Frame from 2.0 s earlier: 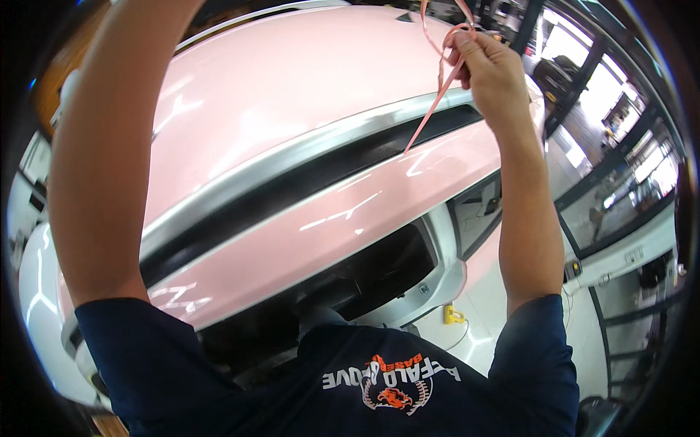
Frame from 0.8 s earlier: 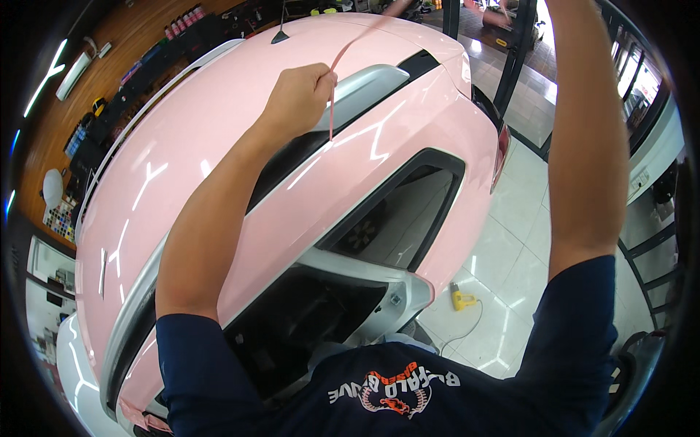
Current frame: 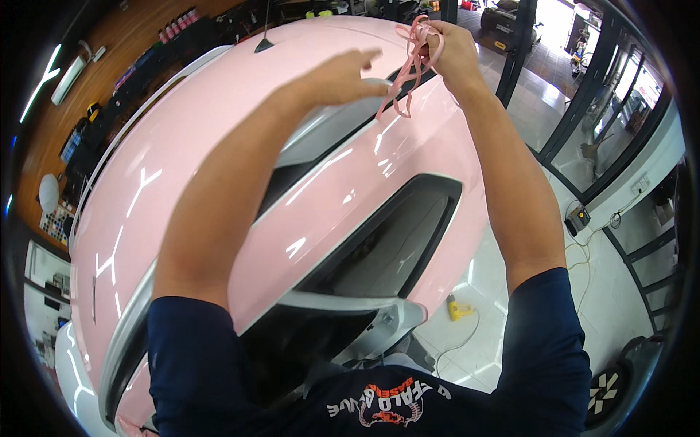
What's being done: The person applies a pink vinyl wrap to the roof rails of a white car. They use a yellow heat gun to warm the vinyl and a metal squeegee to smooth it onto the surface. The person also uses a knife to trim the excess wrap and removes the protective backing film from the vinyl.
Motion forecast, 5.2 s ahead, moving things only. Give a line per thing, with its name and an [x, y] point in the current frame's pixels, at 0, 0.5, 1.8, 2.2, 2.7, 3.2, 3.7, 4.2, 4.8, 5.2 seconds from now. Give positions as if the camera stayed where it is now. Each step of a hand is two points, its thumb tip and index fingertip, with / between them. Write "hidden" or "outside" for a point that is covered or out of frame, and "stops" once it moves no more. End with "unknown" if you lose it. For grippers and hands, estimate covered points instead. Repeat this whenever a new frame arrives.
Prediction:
thin pink vinyl strip: [413, 60] [442, 61] [491, 128] [324, 99] [194, 249] [91, 296] [150, 414] outside outside hidden
left hand: [391, 92]/[377, 50] [419, 51]/[410, 62] [464, 109]/[456, 102] [337, 66]/[343, 72] [193, 243]/[167, 179] [64, 277]/[86, 274] outside outside outside outside
right hand: [423, 25]/[414, 33] [471, 50]/[458, 54] [489, 124]/[483, 114] [394, 145]/[389, 117] [182, 183]/[171, 179] [97, 309]/[63, 280] [126, 297]/[113, 287] [126, 278]/[112, 268] outside/[112, 432] unknown

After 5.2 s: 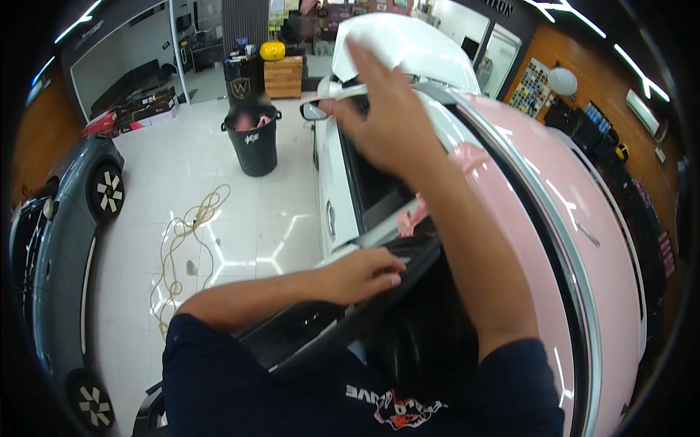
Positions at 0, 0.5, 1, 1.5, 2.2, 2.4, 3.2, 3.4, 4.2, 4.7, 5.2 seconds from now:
wide pink vinyl wrap piece: [464, 164] [464, 164] [464, 164] [463, 160] [439, 172] [437, 176] [438, 208] [484, 203] [474, 305] [507, 330] [506, 402]
rear car door: [345, 311] [346, 318] [355, 311] [412, 284] stops
left hand: [396, 281]/[400, 270] [391, 284]/[399, 281] [452, 237]/[455, 220] [486, 187]/[484, 155] [470, 159]/[462, 152] [457, 153]/[457, 151] [466, 191]/[463, 187] [467, 226]/[469, 216] [451, 349]/[460, 339] [473, 317]/[478, 294] [515, 307]/[514, 316]
right hand: [381, 114]/[385, 100] [482, 258]/[482, 246] [592, 307]/[602, 299] [584, 296]/[597, 292] [584, 300]/[595, 297] [584, 298]/[593, 297] [580, 305]/[588, 301] [582, 304]/[590, 299] [498, 253]/[496, 250] [513, 333]/[504, 334] [498, 427]/[498, 414]

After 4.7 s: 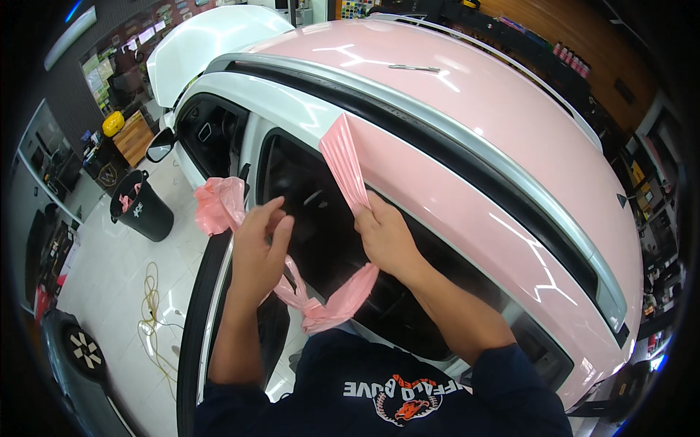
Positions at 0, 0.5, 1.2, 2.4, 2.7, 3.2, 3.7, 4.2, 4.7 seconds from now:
wide pink vinyl wrap piece: [359, 208] [419, 278] [448, 320] [476, 287] [500, 330] [509, 326] [456, 250] [443, 295] [511, 353]
left hand: [288, 221]/[281, 199] [343, 183]/[364, 190] [407, 206]/[424, 209] [448, 355]/[454, 344] [456, 295]/[469, 254] [486, 175]/[495, 153] [484, 131]/[468, 119] [522, 178]/[521, 168] [532, 178]/[508, 172]
right hand: [358, 206]/[356, 213] [424, 307]/[416, 293] [460, 403]/[456, 389] [474, 306]/[470, 314] [489, 370]/[486, 369] [514, 373]/[510, 368] [446, 252]/[449, 251] [450, 252]/[448, 251] [498, 354]/[489, 353]

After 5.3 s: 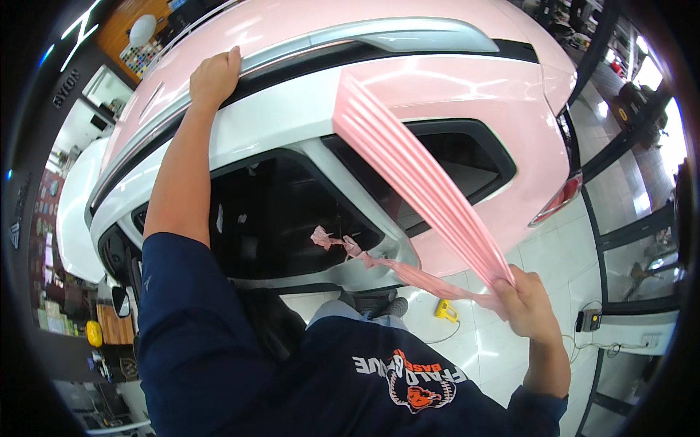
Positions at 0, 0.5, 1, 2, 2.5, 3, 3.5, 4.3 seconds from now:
wide pink vinyl wrap piece: [454, 224] [429, 174] [364, 178] [496, 192] [479, 172] [436, 160] [467, 139] [519, 169]
left hand: [238, 51]/[234, 64] [284, 41]/[273, 48] [390, 15]/[365, 30] [373, 10]/[347, 24] [422, 18]/[399, 25] [448, 14]/[420, 24] [445, 12]/[417, 20] [448, 22]/[436, 22]
right hand: [496, 280]/[491, 284] [440, 141]/[453, 119] [350, 117]/[358, 118] [511, 220]/[510, 227] [478, 128]/[493, 120] [419, 100]/[426, 115] [471, 125]/[468, 133] [524, 128]/[526, 122]

